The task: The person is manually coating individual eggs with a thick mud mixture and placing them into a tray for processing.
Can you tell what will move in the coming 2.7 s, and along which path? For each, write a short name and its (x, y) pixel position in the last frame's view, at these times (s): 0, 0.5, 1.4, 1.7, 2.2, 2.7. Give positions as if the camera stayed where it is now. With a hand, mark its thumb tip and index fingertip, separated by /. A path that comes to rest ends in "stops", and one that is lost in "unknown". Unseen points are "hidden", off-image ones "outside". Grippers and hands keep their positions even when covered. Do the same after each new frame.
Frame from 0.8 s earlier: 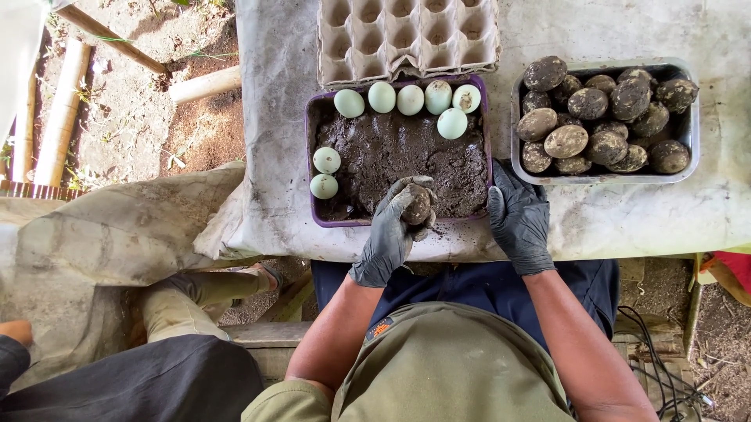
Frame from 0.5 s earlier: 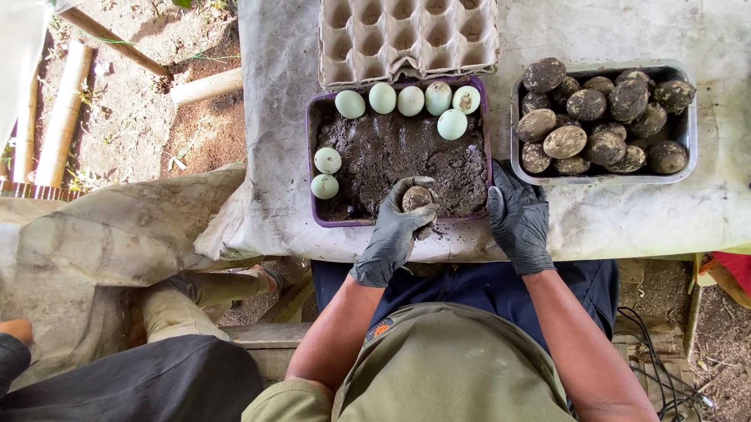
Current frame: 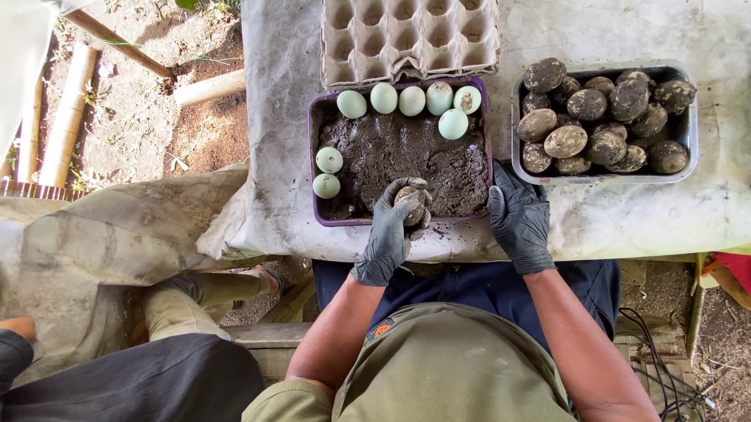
mud-coated egg: (411, 205) (423, 202) (433, 209) (414, 207) (419, 209) (422, 210)
left hand: (423, 197)/(418, 182) (442, 218)/(431, 179) (451, 218)/(446, 187) (416, 194)/(424, 192) (409, 181)/(434, 191) (422, 185)/(427, 177)

